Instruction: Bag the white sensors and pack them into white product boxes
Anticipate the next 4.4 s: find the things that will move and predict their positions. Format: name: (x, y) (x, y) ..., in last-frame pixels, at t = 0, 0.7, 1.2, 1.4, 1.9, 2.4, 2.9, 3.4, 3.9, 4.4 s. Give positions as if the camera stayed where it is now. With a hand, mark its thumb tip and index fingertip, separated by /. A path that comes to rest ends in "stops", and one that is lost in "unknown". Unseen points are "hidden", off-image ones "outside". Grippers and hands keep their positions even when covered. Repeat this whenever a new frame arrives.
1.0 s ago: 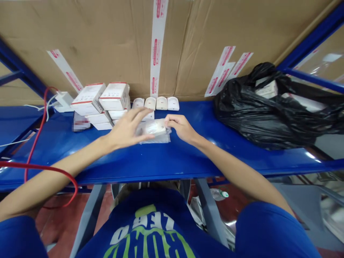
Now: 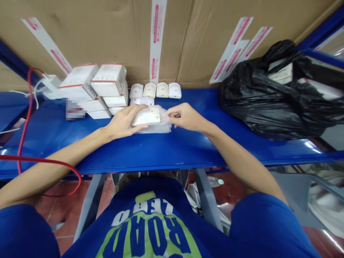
cream-white motion sensor: (147, 117) (154, 117) (166, 119) (175, 105) (166, 101) stops
left hand: (148, 127)/(147, 108) (139, 130)/(149, 108) (144, 126)/(148, 117) (144, 127)/(148, 118) (144, 127)/(148, 117) (150, 126)/(151, 109) (140, 111)/(139, 113) (140, 106)/(132, 112) (131, 103)/(127, 117) (140, 103)/(135, 116)
right hand: (165, 122)/(168, 125) (172, 120)/(173, 125) (173, 128)/(163, 114) (174, 115)/(169, 104) (166, 106)/(162, 99) (160, 112)/(163, 116) (162, 105)/(167, 113) (169, 97)/(176, 117) (170, 94)/(168, 115) (158, 105)/(164, 115)

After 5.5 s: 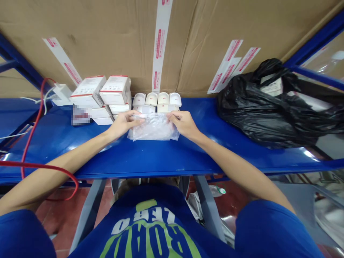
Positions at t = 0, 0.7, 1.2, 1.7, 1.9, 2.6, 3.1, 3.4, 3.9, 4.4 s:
cream-white motion sensor: (168, 108) (168, 108) (168, 108) (168, 108) (167, 109) (175, 112) (176, 119) (178, 114) stops
left hand: (147, 121)/(142, 120) (145, 125)/(148, 120) (147, 135)/(150, 124) (146, 135)/(148, 125) (150, 130)/(152, 125) (152, 125)/(153, 128) (149, 130)/(150, 133) (150, 127)/(150, 130) (154, 131)/(155, 133) (152, 125)/(154, 129)
right hand: (162, 112)/(168, 124) (161, 116)/(158, 114) (150, 142)/(150, 125) (157, 126)/(153, 116) (166, 114)/(161, 106) (174, 116)/(170, 106) (175, 121)/(170, 117) (178, 115)/(173, 112) stops

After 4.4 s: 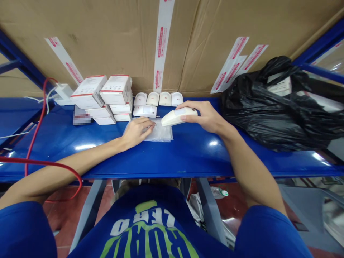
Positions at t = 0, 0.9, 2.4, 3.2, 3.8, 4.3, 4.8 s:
cream-white motion sensor: (179, 117) (176, 124) (160, 129) (158, 123) (153, 124) (151, 120) (153, 124)
clear plastic bag: (153, 130) (152, 129) (148, 127) (150, 124) (145, 125) (140, 124) (149, 125)
left hand: (152, 126)/(155, 129) (153, 125)/(155, 127) (152, 124)/(153, 125) (155, 134)/(153, 113) (158, 133)/(157, 113) (151, 127)/(156, 110) (153, 132)/(157, 110)
right hand: (178, 118)/(174, 115) (175, 127)/(169, 120) (160, 138)/(152, 119) (159, 133)/(156, 107) (157, 122)/(153, 117) (154, 125)/(155, 127) (162, 118)/(165, 123)

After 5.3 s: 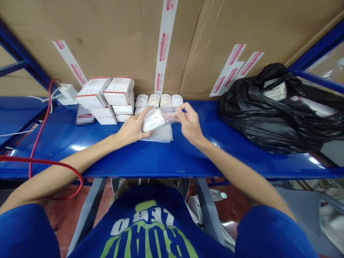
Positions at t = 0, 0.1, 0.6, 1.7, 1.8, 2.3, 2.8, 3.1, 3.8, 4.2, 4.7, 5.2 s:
cream-white motion sensor: (153, 120) (153, 119) (155, 124) (184, 102) (197, 95) (184, 104) (182, 119) (174, 114) hidden hidden hidden hidden
clear plastic bag: (159, 118) (158, 117) (155, 124) (182, 102) (195, 93) (183, 103) (180, 119) (174, 114) hidden hidden hidden hidden
white product box with red trim: (119, 91) (119, 91) (119, 91) (141, 96) (149, 115) (148, 121) (144, 115) (146, 118) (150, 120) (150, 121) (152, 119) (154, 121)
left hand: (148, 131)/(150, 109) (147, 130)/(149, 108) (150, 131)/(156, 112) (137, 108)/(139, 90) (138, 120)/(145, 102) (151, 132)/(152, 109) (150, 128)/(147, 104) (152, 130)/(151, 108) (155, 133)/(150, 107) (155, 135)/(151, 109) (155, 132)/(153, 110) (158, 132)/(156, 111)
right hand: (172, 107)/(173, 113) (175, 104)/(174, 111) (153, 127)/(154, 109) (188, 108)/(192, 87) (201, 102)/(204, 81) (186, 107)/(191, 91) (177, 128)/(176, 114) (171, 118)/(173, 104) (161, 127)/(157, 124) (163, 124)/(158, 111) (160, 120)/(156, 106) (157, 124)/(156, 105)

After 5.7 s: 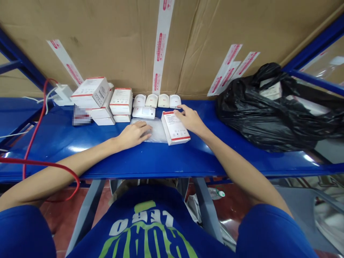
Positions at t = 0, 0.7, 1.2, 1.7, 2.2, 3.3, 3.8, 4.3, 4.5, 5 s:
white product box with red trim: (175, 127) (192, 103) (187, 102) stops
white motion sensor: (175, 101) (175, 101) (172, 101) (169, 109) (170, 126) (161, 127) (157, 121) (147, 125) (146, 126) (154, 121)
clear plastic bag: (153, 131) (153, 131) (153, 131) (153, 131) (147, 132) (145, 132) (150, 125) (142, 127) (139, 128) (149, 123)
left hand: (150, 134)/(151, 132) (151, 135)/(152, 131) (152, 132)/(152, 133) (149, 130)/(150, 133) (155, 136)/(154, 136) (150, 130)/(150, 134) (154, 133)/(151, 117) (155, 134)/(154, 117) (154, 132)/(157, 117) (155, 130)/(155, 112)
right hand: (173, 112)/(172, 107) (184, 102)/(187, 94) (175, 108)/(169, 103) (178, 116)/(171, 113) (177, 130)/(168, 127) (160, 139)/(154, 120) (163, 124)/(160, 112) (157, 123)/(156, 124) (156, 126)/(159, 127) (164, 119)/(167, 123)

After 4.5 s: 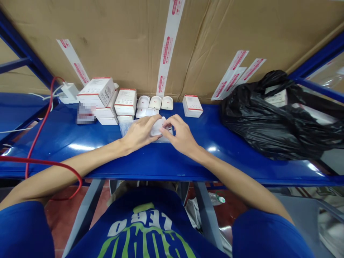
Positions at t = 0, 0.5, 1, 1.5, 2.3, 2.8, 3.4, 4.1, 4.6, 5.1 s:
white motion sensor: (155, 128) (157, 123) (156, 119) (162, 119) (204, 93) (182, 110) (177, 113) hidden hidden hidden
clear plastic bag: (142, 128) (152, 124) (163, 115) (161, 119) (203, 91) (182, 110) (177, 113) hidden hidden hidden
white product box with red trim: (96, 92) (96, 92) (96, 92) (96, 92) (144, 117) (150, 126) (149, 120) (151, 118) (152, 121) (151, 118)
left hand: (157, 134)/(160, 118) (157, 131)/(159, 113) (153, 129)/(153, 108) (152, 125)/(153, 101) (137, 125)/(145, 96) (151, 136)/(156, 114) (152, 132)/(153, 108) (155, 132)/(152, 106) (155, 135)/(154, 110) (154, 132)/(150, 106)
right hand: (159, 127)/(162, 129) (168, 121)/(170, 125) (185, 109)/(182, 109) (161, 126)/(165, 108) (199, 108)/(213, 84) (182, 114)/(190, 102) (176, 117)/(179, 104) (169, 129)/(165, 111) (167, 126)/(169, 111) (182, 106)/(172, 105)

